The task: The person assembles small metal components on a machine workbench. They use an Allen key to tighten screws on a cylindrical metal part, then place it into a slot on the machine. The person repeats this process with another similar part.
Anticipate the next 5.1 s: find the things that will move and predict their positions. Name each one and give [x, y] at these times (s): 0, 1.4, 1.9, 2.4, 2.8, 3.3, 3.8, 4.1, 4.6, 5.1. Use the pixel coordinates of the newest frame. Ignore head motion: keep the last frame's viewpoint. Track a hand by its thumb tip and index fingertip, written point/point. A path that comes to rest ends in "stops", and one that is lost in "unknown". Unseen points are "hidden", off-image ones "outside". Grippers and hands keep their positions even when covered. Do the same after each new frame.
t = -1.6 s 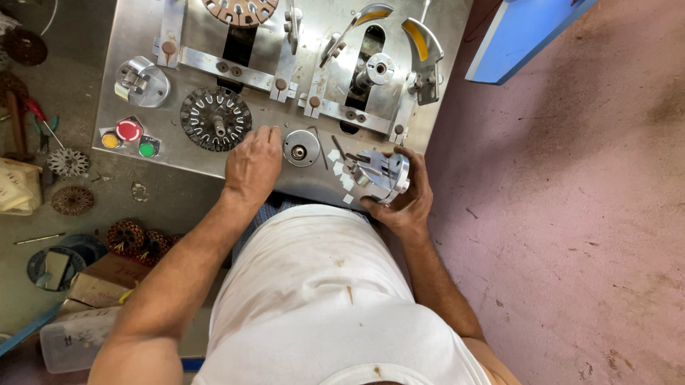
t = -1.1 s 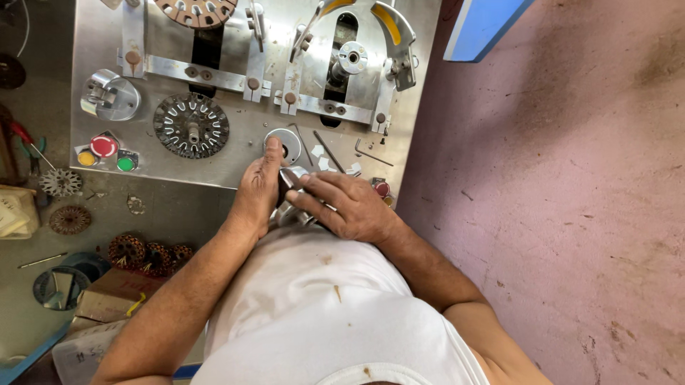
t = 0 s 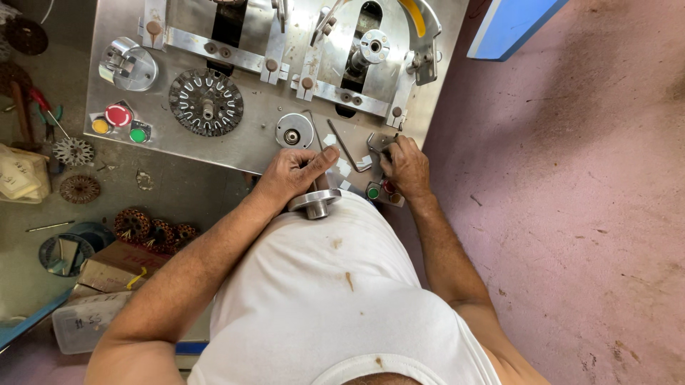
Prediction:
flanged cylindrical metal housing: [315, 196] [307, 160] [302, 171] [304, 182] [307, 193] [316, 176] [315, 173] stops
medium silver Allen key: [376, 149] [333, 175] [330, 189] [331, 205] [368, 157] [359, 190] [353, 194] [355, 190] [364, 181] [371, 179]
left hand: [332, 154]/[319, 182] [288, 115]/[306, 140] [296, 118]/[309, 145] [307, 132]/[307, 158] [322, 143]/[327, 167] [320, 125]/[332, 151] [318, 123]/[332, 148] stops
right hand: [382, 157]/[391, 152] [326, 192]/[325, 177] [331, 194]/[326, 178] [321, 210]/[317, 201] [341, 201]/[335, 193] [351, 202]/[362, 193] [342, 195]/[345, 173] [341, 192]/[345, 167] [343, 188]/[348, 162] [346, 184]/[355, 156]

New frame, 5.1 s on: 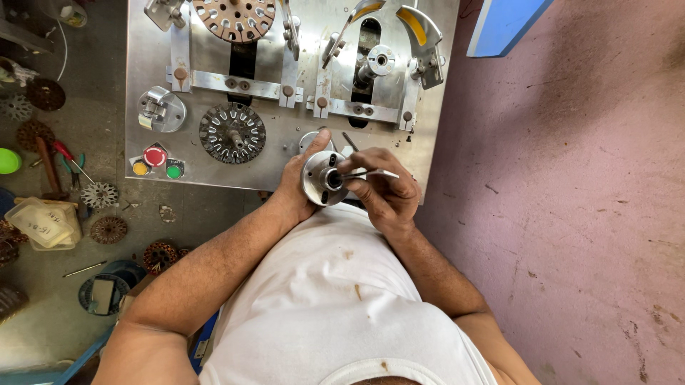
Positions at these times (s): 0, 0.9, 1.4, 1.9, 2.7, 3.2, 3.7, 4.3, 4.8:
flanged cylindrical metal housing: [324, 178] [330, 176] [400, 162] [421, 162] [412, 149] stops
small slotted metal insert block: hidden hidden [307, 167] [312, 171] [329, 158] [317, 159] [310, 174] [306, 191] [340, 159]
medium silver Allen key: [372, 173] [356, 202] [431, 189] [441, 185] [387, 165] hidden hidden [359, 172] [359, 172]
thin dark Allen key: [333, 141] [333, 141] [333, 141] [333, 141] [333, 141] [333, 141] [336, 151] [355, 180] [355, 169]
left hand: [318, 131]/[338, 153] [322, 132]/[334, 156] [309, 133]/[310, 159] [323, 182]/[323, 159] [337, 176]/[337, 137] [327, 177]/[318, 141] [318, 191]/[308, 155] [312, 212]/[301, 168] [345, 179]/[332, 144]
right hand: [353, 184]/[357, 157] [331, 197]/[340, 164] [409, 176]/[416, 161] [425, 173]/[432, 162] [391, 167]/[389, 158] [341, 169]/[345, 161] [337, 151]/[342, 146] [362, 183]/[359, 168] [361, 181]/[362, 162]

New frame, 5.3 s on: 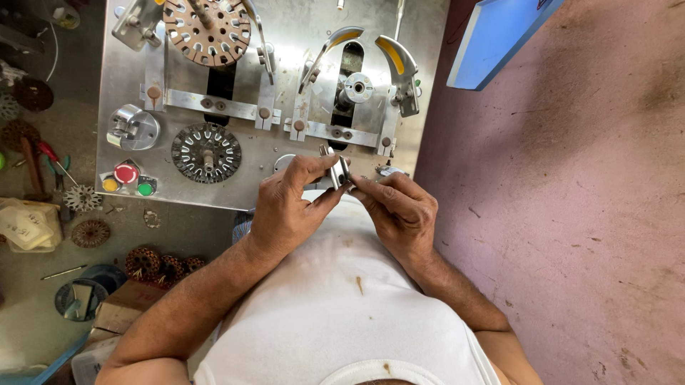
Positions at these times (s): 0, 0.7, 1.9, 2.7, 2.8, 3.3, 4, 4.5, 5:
small slotted metal insert block: [338, 172] [322, 201] [316, 193] [314, 194] [314, 194] [312, 189] [313, 165] [316, 132] [315, 121]
thin dark Allen key: [351, 184] [334, 214] [326, 200] [326, 202] [326, 202] [330, 204] [326, 185] hidden hidden
left hand: [345, 189]/[331, 160] [327, 225]/[326, 192] [317, 216]/[316, 180] [317, 216]/[316, 180] [317, 216]/[315, 179] [315, 208]/[313, 173] [314, 182]/[303, 149] [316, 147]/[314, 107] [316, 126]/[315, 103]
right hand: [356, 194]/[356, 178] [344, 226]/[333, 211] [333, 204]/[330, 194] [334, 207]/[330, 196] [334, 207]/[330, 196] [327, 217]/[329, 189] [320, 194]/[332, 150] [326, 151]/[333, 136] [321, 127]/[327, 122]

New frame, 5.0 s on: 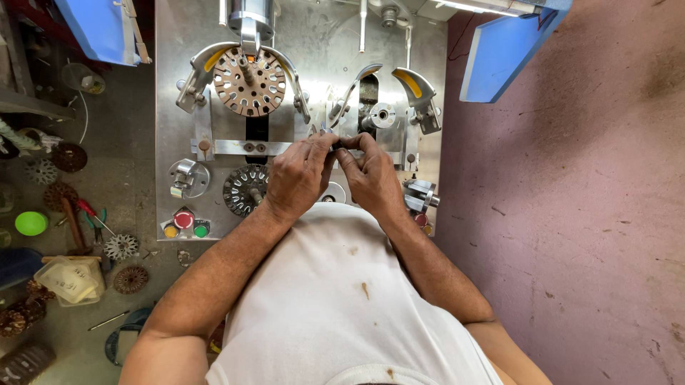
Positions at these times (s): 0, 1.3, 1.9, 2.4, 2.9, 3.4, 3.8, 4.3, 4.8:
small slotted metal insert block: [334, 148] [358, 184] [350, 185] [354, 186] [349, 196] [346, 200] [347, 207] [352, 210] [352, 200]
thin dark Allen key: hidden [385, 192] [384, 168] [367, 197] [364, 202] [361, 205] [361, 214] [361, 214] [364, 204]
left hand: [336, 152]/[334, 132] [340, 189]/[347, 166] [356, 210]/[357, 167] [364, 211]/[360, 168] [359, 213]/[349, 179] [357, 212]/[342, 182] [353, 220]/[347, 187] [357, 229]/[356, 195] [354, 222]/[350, 187]
right hand: [340, 152]/[344, 147] [360, 199]/[361, 166] [377, 184]/[369, 155] [370, 204]/[368, 190] [367, 212]/[365, 195] [365, 213]/[361, 197] [362, 222]/[359, 208] [369, 224]/[363, 207] [370, 209]/[364, 196]

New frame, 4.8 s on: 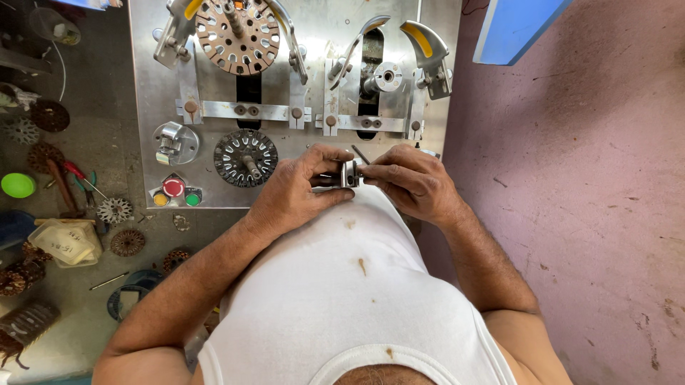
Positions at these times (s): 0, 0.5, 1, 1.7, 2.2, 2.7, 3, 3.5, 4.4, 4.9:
small slotted metal insert block: [349, 173] [346, 175] [345, 174] [346, 169] [346, 156] [348, 165] [347, 168] stops
left hand: [351, 197]/[347, 159] [351, 196]/[346, 160] [349, 195]/[345, 162] [350, 188]/[344, 153] [352, 174]/[340, 136] [352, 186]/[343, 146] [351, 190]/[343, 151] [351, 193]/[348, 152] [351, 197]/[351, 156] [351, 191]/[350, 152]
right hand: [369, 183]/[362, 169] [367, 185]/[361, 173] [366, 184]/[360, 172] [358, 189]/[356, 161] [357, 186]/[365, 142] [376, 179]/[373, 166] [370, 177]/[361, 168] [367, 178]/[359, 168] [362, 181]/[360, 169] [363, 179]/[365, 172]

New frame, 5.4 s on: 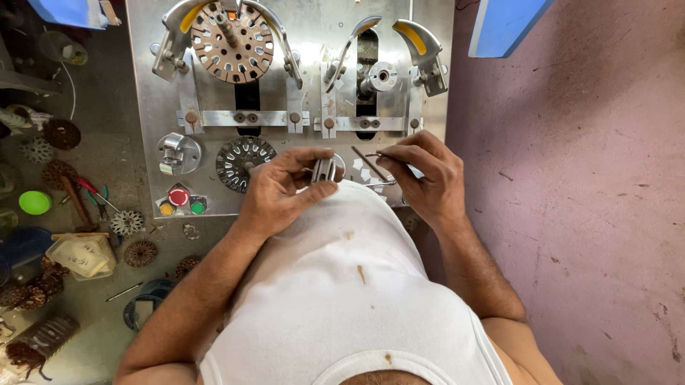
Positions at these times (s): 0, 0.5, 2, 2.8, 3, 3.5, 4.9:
flanged cylindrical metal housing: [419, 163] [419, 163] [387, 186] [364, 169] [364, 158] [368, 144] [288, 212]
small slotted metal insert block: [324, 171] [294, 182] [340, 192] [324, 167] [323, 158] [323, 148] [262, 197]
thin dark Allen key: [376, 155] [354, 164] hidden hidden hidden hidden [354, 173]
left hand: [329, 188]/[330, 157] [293, 191]/[291, 160] [337, 202]/[343, 175] [326, 180]/[325, 153] [327, 172]/[326, 145] [325, 153]/[325, 131] [270, 210]/[284, 194]
right hand: [380, 163]/[384, 156] [350, 166]/[354, 161] [384, 204]/[406, 182] [363, 193]/[386, 165] [363, 186]/[384, 160] [365, 170]/[382, 154] [308, 234]/[307, 212]

